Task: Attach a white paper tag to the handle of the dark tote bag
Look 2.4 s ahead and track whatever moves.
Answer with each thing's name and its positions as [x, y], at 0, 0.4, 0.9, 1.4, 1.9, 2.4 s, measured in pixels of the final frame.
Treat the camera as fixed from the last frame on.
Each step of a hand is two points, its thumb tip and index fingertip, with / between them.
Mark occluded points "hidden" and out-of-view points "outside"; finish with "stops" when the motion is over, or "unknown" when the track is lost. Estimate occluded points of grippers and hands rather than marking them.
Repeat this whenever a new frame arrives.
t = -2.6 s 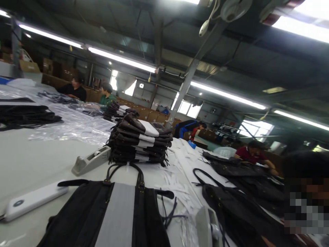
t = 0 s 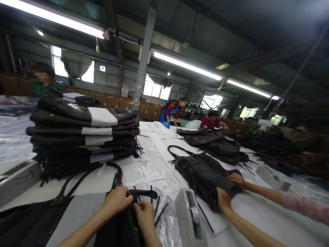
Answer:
dark tote bag with white paper band: [76, 223] [81, 220] [83, 219] [74, 236] outside outside
left hand: [130, 195]/[128, 199] [131, 193]/[128, 204] [130, 205]/[135, 193] [135, 205]/[134, 191] [134, 202]/[131, 189] outside
right hand: [137, 203]/[135, 208] [137, 200]/[133, 204] [141, 189]/[132, 204] [137, 231]/[139, 216] outside outside

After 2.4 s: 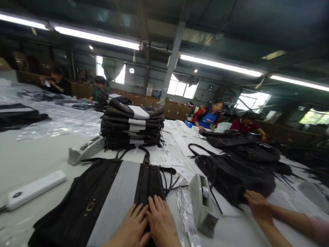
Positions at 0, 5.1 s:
dark tote bag with white paper band: [114, 204] [125, 185]

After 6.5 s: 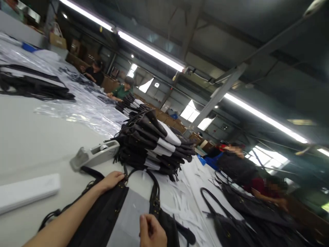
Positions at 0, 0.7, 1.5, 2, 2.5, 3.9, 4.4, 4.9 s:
dark tote bag with white paper band: [121, 220] [125, 216] [122, 197] [113, 184] [114, 188] [134, 211] stops
white paper tag: hidden [141, 218] hidden hidden hidden hidden [102, 196] [100, 194]
left hand: [126, 175]/[123, 181] [119, 180]/[123, 182] [129, 168]/[127, 170] [129, 174]/[129, 171] [124, 176]/[125, 176] [129, 170]/[127, 168] [120, 172]/[121, 165] [117, 169]/[113, 164]
right hand: [141, 214]/[137, 221] [125, 178]/[120, 181] [127, 173]/[124, 172] unknown

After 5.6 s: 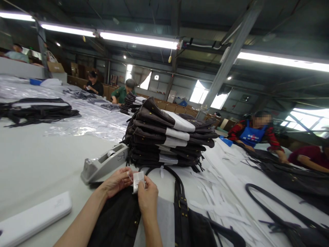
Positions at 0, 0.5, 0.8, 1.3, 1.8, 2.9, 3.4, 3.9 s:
dark tote bag with white paper band: [154, 225] [154, 225] [154, 225] [154, 225] [154, 225] outside hidden hidden
white paper tag: [138, 181] [132, 188] [130, 188] [109, 181] [121, 190] outside stops
left hand: [134, 172]/[131, 172] [138, 184]/[134, 174] [130, 179]/[128, 167] [111, 170]/[114, 161] [126, 178]/[127, 173] outside unknown
right hand: [140, 181]/[138, 175] [136, 184]/[132, 182] [142, 188]/[139, 180] [140, 194]/[136, 183] [144, 184]/[141, 180] unknown

